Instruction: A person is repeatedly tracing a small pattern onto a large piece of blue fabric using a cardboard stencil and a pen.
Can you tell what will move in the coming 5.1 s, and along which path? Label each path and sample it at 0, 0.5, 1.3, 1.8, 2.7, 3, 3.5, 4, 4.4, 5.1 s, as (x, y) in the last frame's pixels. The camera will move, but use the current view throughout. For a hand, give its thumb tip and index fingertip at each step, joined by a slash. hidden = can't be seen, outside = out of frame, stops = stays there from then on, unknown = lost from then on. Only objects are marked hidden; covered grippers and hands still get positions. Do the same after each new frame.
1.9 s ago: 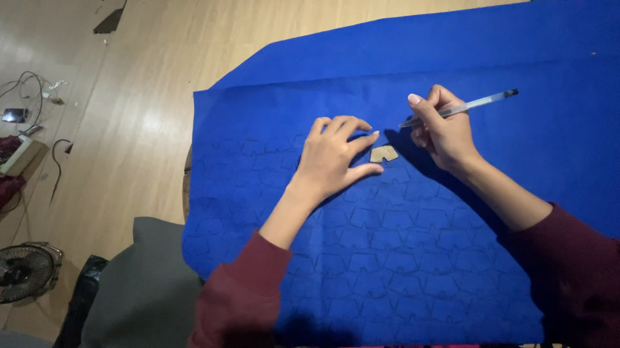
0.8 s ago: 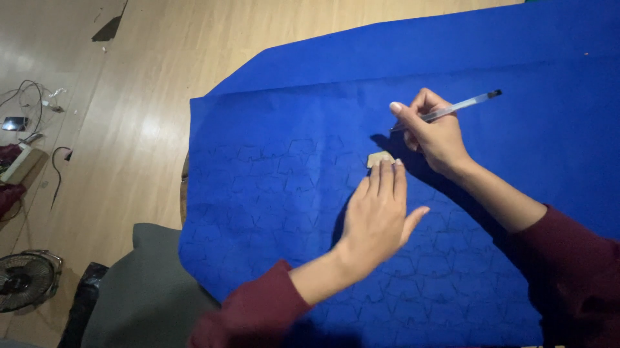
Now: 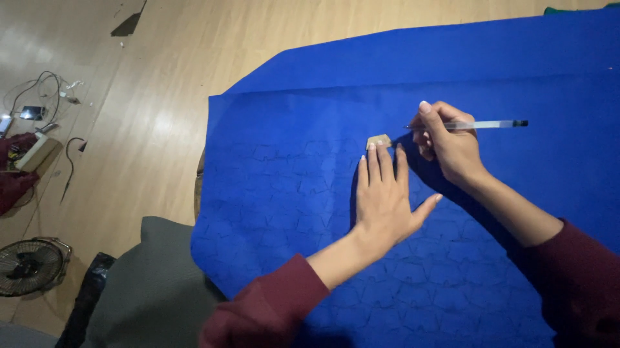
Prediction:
clear pen with black end: (467, 125) (465, 127) (395, 117) (386, 121) (389, 123) (392, 124) (406, 108) (404, 110) (392, 116) (390, 115)
left hand: (442, 201)/(399, 150) (441, 202)/(398, 152) (439, 203)/(401, 168) (436, 206)/(400, 176) (435, 203)/(398, 175) (437, 204)/(399, 173) (437, 205)/(398, 162) (435, 207)/(397, 164) stops
right hand: (423, 103)/(414, 124) (418, 106)/(413, 127) (358, 136)/(377, 137) (351, 137)/(368, 139) (351, 141)/(368, 142) (353, 142)/(371, 144) (367, 122)/(384, 127) (364, 131)/(382, 131) (358, 133)/(370, 136) (359, 131)/(374, 133)

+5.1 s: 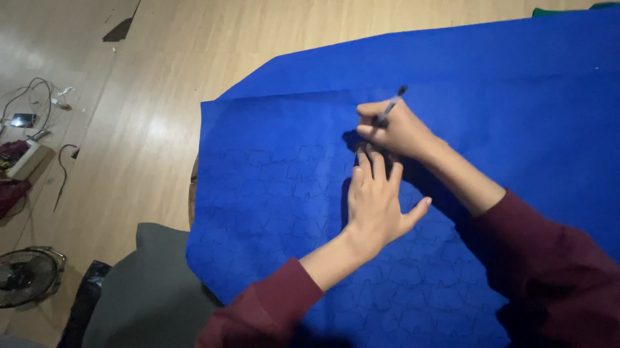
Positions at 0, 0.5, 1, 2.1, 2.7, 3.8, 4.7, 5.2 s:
small cardboard stencil: (373, 147) (369, 142) (365, 140) (365, 138) (371, 140) (371, 136) (368, 136) (362, 134)
clear pen with black end: (385, 114) (417, 109) (409, 114) (411, 111) (420, 115) (425, 104) (433, 106) (432, 102)
left hand: (431, 204)/(391, 166) (364, 162)/(378, 145) (350, 153)/(371, 146) (367, 140)/(368, 137) (371, 141)/(369, 136) (370, 136)/(371, 131) (376, 136)/(365, 134) (357, 133)/(362, 132)
right hand: (355, 130)/(369, 132) (379, 124)/(397, 128) (369, 124)/(390, 127) (372, 126)/(393, 130) (381, 124)/(399, 132) (380, 114)/(397, 122) (384, 112)/(401, 119) (387, 92)/(401, 107)

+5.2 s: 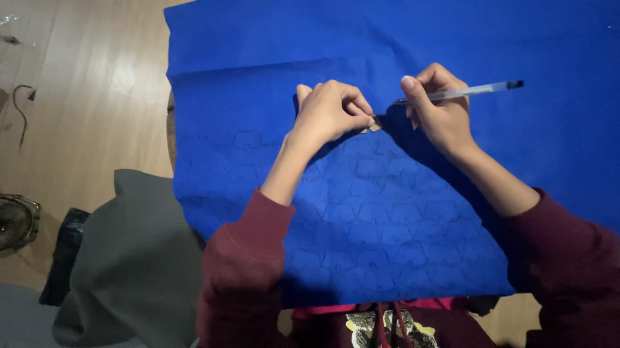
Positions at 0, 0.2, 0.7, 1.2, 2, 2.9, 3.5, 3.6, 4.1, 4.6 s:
clear pen with black end: (457, 94) (450, 99) (432, 111) (432, 112) (438, 109) (423, 128) (424, 127) (421, 127) (426, 125) (414, 129)
right hand: (405, 77)/(418, 96) (388, 101)/(406, 106) (379, 117)/(404, 128) (381, 120)/(407, 128) (386, 117)/(412, 125) (369, 124)/(399, 135) (370, 123)/(399, 137) (369, 122)/(397, 136) (370, 124)/(398, 134) (364, 134)/(384, 140)

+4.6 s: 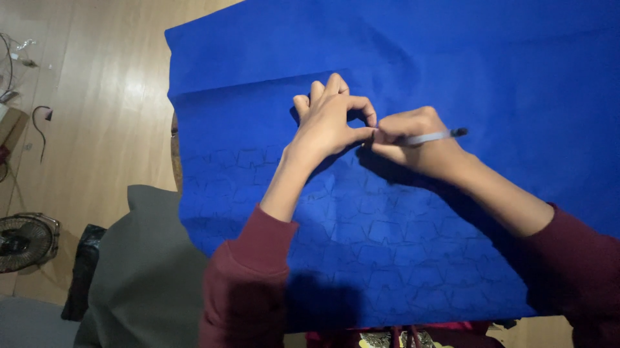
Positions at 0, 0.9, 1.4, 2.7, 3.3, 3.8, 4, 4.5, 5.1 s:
small cardboard stencil: (369, 138) (360, 111) (361, 110) (361, 110) (361, 110) (359, 105) (355, 90) (370, 121) (373, 108)
clear pen with black end: (421, 138) (500, 90) (474, 97) (419, 129) (421, 125) (442, 108) (502, 67) (464, 92) (448, 100)
left hand: (375, 136)/(368, 128) (359, 102)/(355, 107) (362, 171)/(361, 83) (356, 176)/(349, 79) (359, 129)/(358, 103) (358, 109)/(350, 100) (350, 93)/(341, 96) (367, 121)/(364, 117) (368, 107)/(365, 104)
right hand: (369, 144)/(390, 150) (445, 70)/(470, 94) (410, 88)/(432, 103) (363, 133)/(387, 141) (365, 129)/(390, 139) (379, 106)/(401, 121) (458, 37)/(484, 63) (401, 107)/(424, 118) (397, 109)/(419, 119)

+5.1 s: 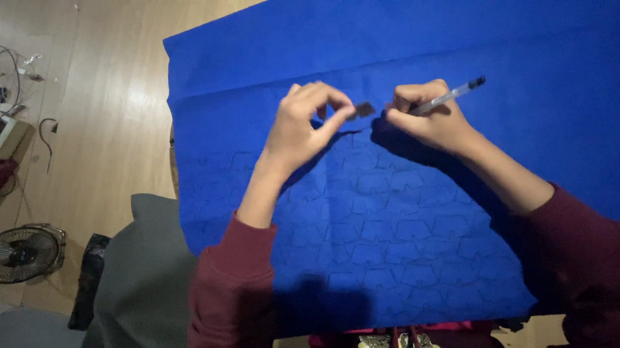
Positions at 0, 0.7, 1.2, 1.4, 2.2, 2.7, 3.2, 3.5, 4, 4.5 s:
small cardboard stencil: (360, 111) (353, 128) (348, 128) (344, 131) (348, 151) (338, 147) (340, 146) (339, 147) (339, 145) (346, 121)
clear pen with black end: (436, 102) (441, 102) (446, 104) (452, 101) (423, 117) (427, 129) (430, 126) (432, 131) (453, 113) (484, 80)
left hand: (356, 110)/(352, 107) (348, 130)/(345, 125) (344, 129)/(341, 123) (339, 132)/(337, 126) (342, 147)/(339, 146) (334, 145)/(335, 142) (334, 145)/(335, 142) (333, 146)/(335, 143) (336, 140)/(332, 142) (339, 113)/(340, 121)
right hand: (387, 111)/(409, 121) (390, 113)/(412, 124) (395, 113)/(414, 126) (396, 90)/(417, 113) (372, 144)/(391, 133) (374, 139)/(401, 147) (373, 134)/(401, 145) (371, 142)/(401, 152) (392, 120)/(411, 132) (446, 51)/(456, 77)

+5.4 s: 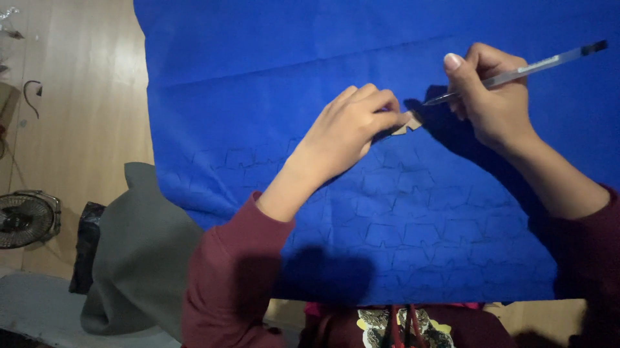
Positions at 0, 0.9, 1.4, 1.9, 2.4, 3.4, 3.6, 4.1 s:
small cardboard stencil: (406, 123) (413, 131) (416, 132) (413, 138) (413, 139) hidden hidden (415, 141)
clear pen with black end: (514, 74) (514, 72) (512, 72) (515, 74) (464, 117) (458, 110) (457, 116) (488, 91)
left hand: (373, 125)/(406, 120) (412, 138)/(405, 113) (425, 132)/(421, 117) (464, 201)/(430, 143) (461, 198)/(427, 166) (462, 188)/(430, 171) (460, 188)/(429, 176) (454, 188)/(434, 147)
right hand: (448, 55)/(467, 90) (451, 51)/(469, 84) (449, 51)/(468, 83) (450, 56)/(469, 88) (391, 124)/(423, 140) (389, 118)/(425, 132) (387, 126)/(416, 139) (414, 115)/(428, 98)

